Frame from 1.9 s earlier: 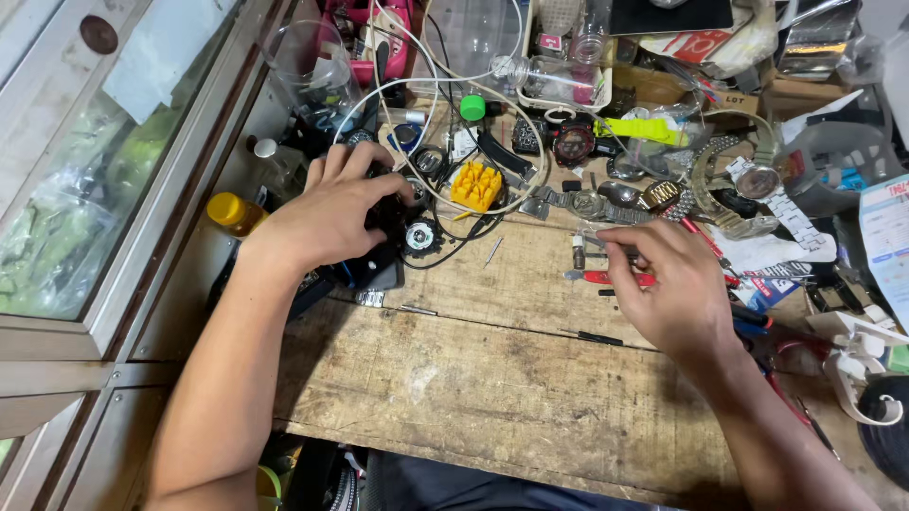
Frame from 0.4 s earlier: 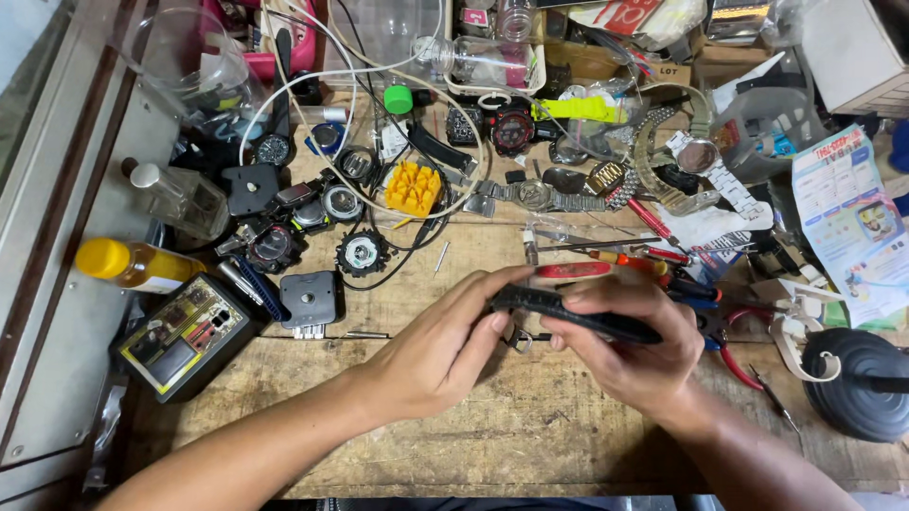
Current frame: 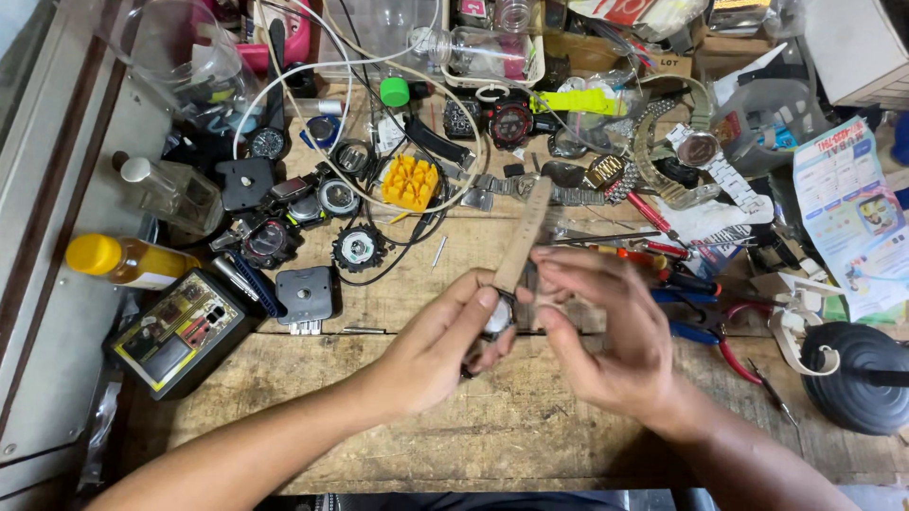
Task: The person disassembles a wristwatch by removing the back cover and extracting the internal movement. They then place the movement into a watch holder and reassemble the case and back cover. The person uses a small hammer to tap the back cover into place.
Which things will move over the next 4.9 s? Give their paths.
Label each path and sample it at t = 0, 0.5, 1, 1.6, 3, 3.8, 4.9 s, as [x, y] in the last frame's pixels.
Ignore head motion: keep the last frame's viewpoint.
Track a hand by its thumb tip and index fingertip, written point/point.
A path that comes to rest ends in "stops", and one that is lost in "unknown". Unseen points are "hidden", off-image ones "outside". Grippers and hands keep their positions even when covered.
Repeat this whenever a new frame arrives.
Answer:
wristwatch with leather strap: [496, 314] [472, 269] [471, 260] [462, 263] [453, 260] [467, 268] [493, 295]
left hand: [494, 300]/[528, 307] [461, 270]/[504, 246] [482, 275]/[503, 276] [458, 246]/[491, 262] [458, 246]/[479, 253] [461, 278]/[499, 256] [489, 326]/[525, 285]
right hand: [544, 310]/[555, 270] [576, 258]/[572, 255] [626, 235]/[611, 234] [653, 230]/[642, 234] [633, 224]/[633, 216] [580, 245]/[577, 239] [578, 244]/[573, 235]

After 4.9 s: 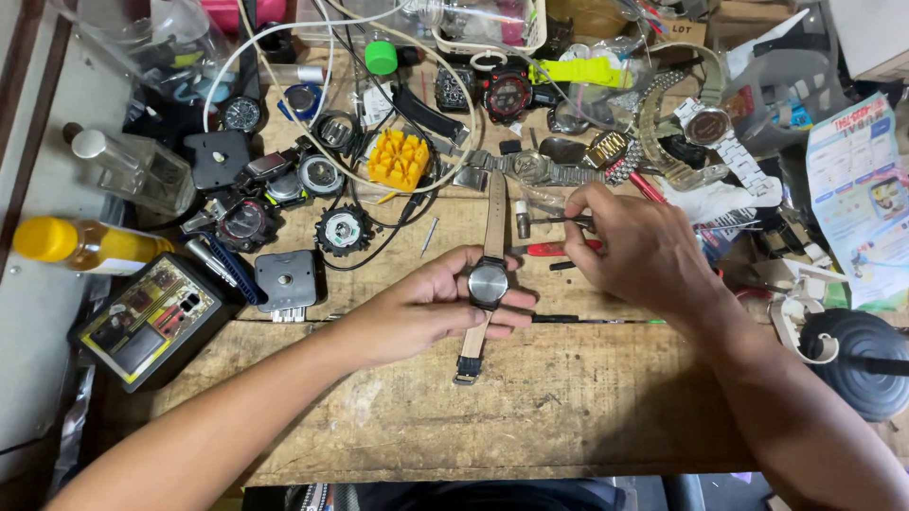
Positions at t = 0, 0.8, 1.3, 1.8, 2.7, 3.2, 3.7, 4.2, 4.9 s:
wristwatch with leather strap: [487, 282] [480, 273] [482, 269] [485, 270] [483, 270] [472, 257] [470, 258] [476, 268] [481, 284]
left hand: [483, 316]/[521, 272] [478, 293]/[512, 259] [481, 288]/[515, 257] [481, 287]/[517, 257] [481, 284]/[518, 256] [467, 274]/[502, 243] [467, 275]/[501, 241] [475, 282]/[510, 251] [482, 299]/[518, 268]
right hand: [578, 228]/[574, 218] [628, 226]/[629, 220] [699, 218]/[702, 229] [721, 238]/[713, 232] [700, 237]/[708, 246] [667, 231]/[680, 228] [639, 230]/[642, 234] [633, 233]/[631, 231] [622, 235]/[625, 237]

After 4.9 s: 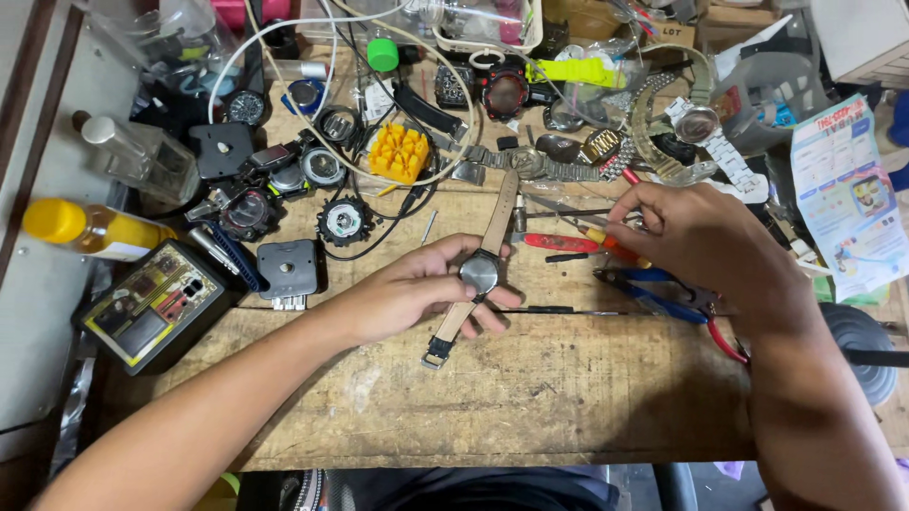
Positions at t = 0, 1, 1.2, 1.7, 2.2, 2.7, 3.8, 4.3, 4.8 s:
wristwatch with leather strap: [479, 273] [478, 266] [483, 265] [487, 263] [471, 263] [464, 264] [470, 258] [467, 258] [460, 248]
metal case-opening tool: hidden hidden hidden hidden hidden hidden [657, 192] [510, 253] [515, 237]
left hand: [479, 287]/[515, 258] [476, 277]/[508, 255] [479, 276]/[516, 249] [486, 273]/[514, 257] [496, 263]/[479, 325] [469, 252]/[488, 266] [457, 276]/[507, 244] [455, 287]/[501, 247] [457, 279]/[493, 230]
right hand: [615, 229]/[618, 231] [619, 222]/[624, 227] [659, 203]/[662, 209] [732, 248]/[746, 261] [730, 246]/[756, 265] [670, 181]/[661, 147] [671, 178]/[677, 154] [517, 274]/[486, 232] [538, 253]/[517, 234]

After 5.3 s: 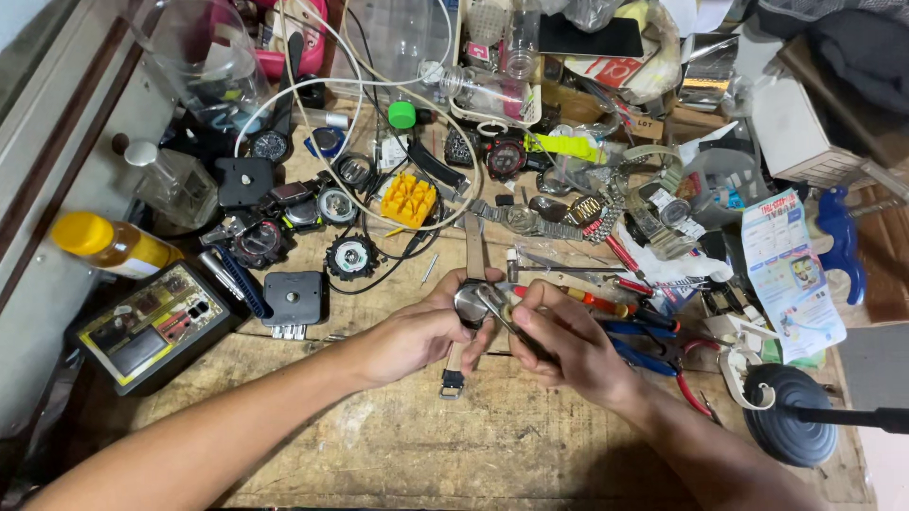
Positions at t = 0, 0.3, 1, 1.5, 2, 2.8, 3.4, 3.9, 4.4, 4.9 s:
wristwatch with leather strap: [473, 302] [475, 309] [474, 309] [477, 312] [476, 308] [469, 313] [471, 317] [470, 329] [463, 288] [474, 300]
metal case-opening tool: [507, 314] [510, 313] [506, 316] [503, 319] [498, 317] [504, 335] [500, 340] [532, 343] [505, 313] [504, 311]
left hand: [460, 337]/[495, 290] [460, 342]/[502, 298] [458, 342]/[501, 298] [461, 343]/[504, 302] [472, 337]/[507, 306] [494, 318]/[484, 306] [489, 321]/[465, 284] [506, 344]/[503, 352] [463, 303]/[496, 279] [475, 313]/[497, 307]
right hand: [522, 312]/[512, 326] [524, 307]/[522, 317] [523, 312]/[517, 319] [518, 319]/[514, 326] [521, 320]/[516, 327] [506, 339]/[522, 345] [505, 348]/[509, 345] [516, 358]/[520, 339] [527, 323]/[525, 343] [526, 311]/[521, 323]

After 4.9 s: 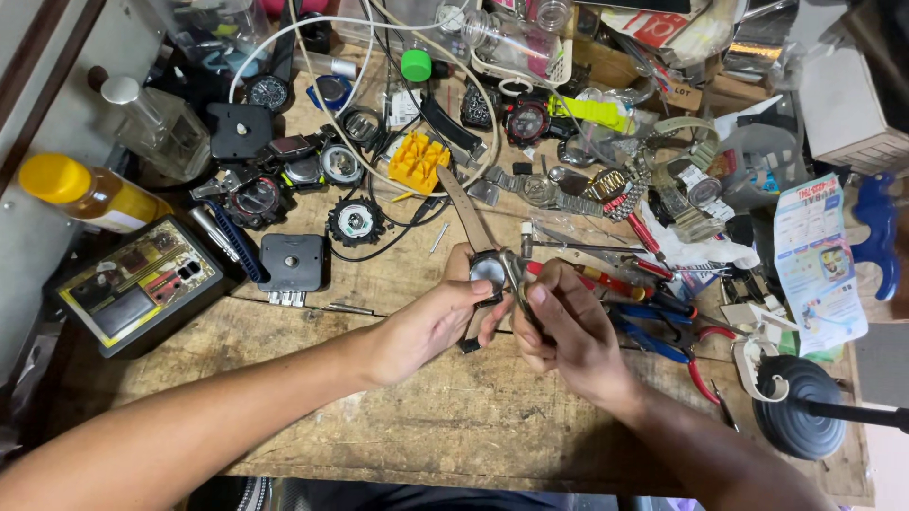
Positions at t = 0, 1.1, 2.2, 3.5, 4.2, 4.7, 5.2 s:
wristwatch with leather strap: [487, 274] [488, 283] [494, 315] [474, 278] [470, 276] [474, 275] [480, 287]
metal case-opening tool: [518, 287] [505, 299] [515, 348] [606, 249] stops
left hand: [488, 287]/[511, 283] [472, 273]/[511, 267] [516, 365]/[512, 322] [501, 285]/[508, 303] [483, 255]/[504, 285] [497, 276]/[507, 300] [512, 298]/[521, 307]
right hand: [541, 288]/[535, 300] [535, 294]/[535, 301] [520, 332]/[536, 314] [586, 248]/[599, 238] [569, 250]/[582, 231] [565, 253]/[569, 238] [555, 263]/[560, 253]

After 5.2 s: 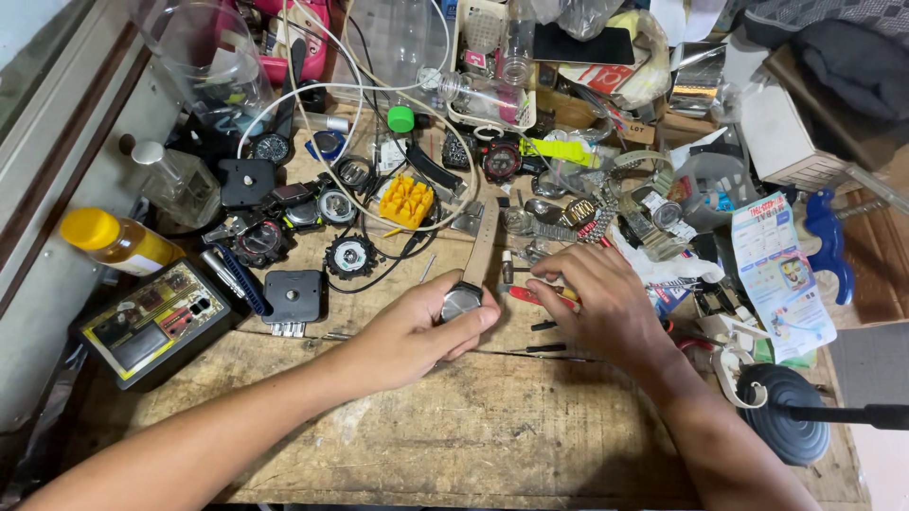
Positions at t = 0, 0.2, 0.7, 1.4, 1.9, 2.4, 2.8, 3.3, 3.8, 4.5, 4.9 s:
wristwatch with leather strap: [460, 304] [454, 292] [458, 297] [484, 325] [485, 318] [466, 289] [472, 294] [489, 340] [496, 299] [502, 295] [468, 290]
round steel watch back cover: hidden hidden hidden hidden [493, 312] [500, 288] [500, 293] [501, 300] hidden hidden hidden
left hand: [489, 312]/[498, 321] [462, 272]/[486, 296] [484, 297]/[488, 330] [506, 361]/[509, 283] [507, 381]/[507, 279] [465, 295]/[494, 283] [470, 301]/[501, 298] [487, 344]/[504, 336] [466, 308]/[468, 259] [492, 328]/[518, 327] [459, 276]/[500, 271]
right hand: [530, 282]/[533, 273] [529, 283]/[526, 278] [527, 287]/[525, 281] [485, 357]/[506, 316] [494, 331]/[504, 307] [524, 304]/[528, 291] [508, 318]/[505, 318] [533, 332]/[497, 314] [509, 318]/[500, 280] [505, 323]/[522, 288] [493, 351]/[501, 308]

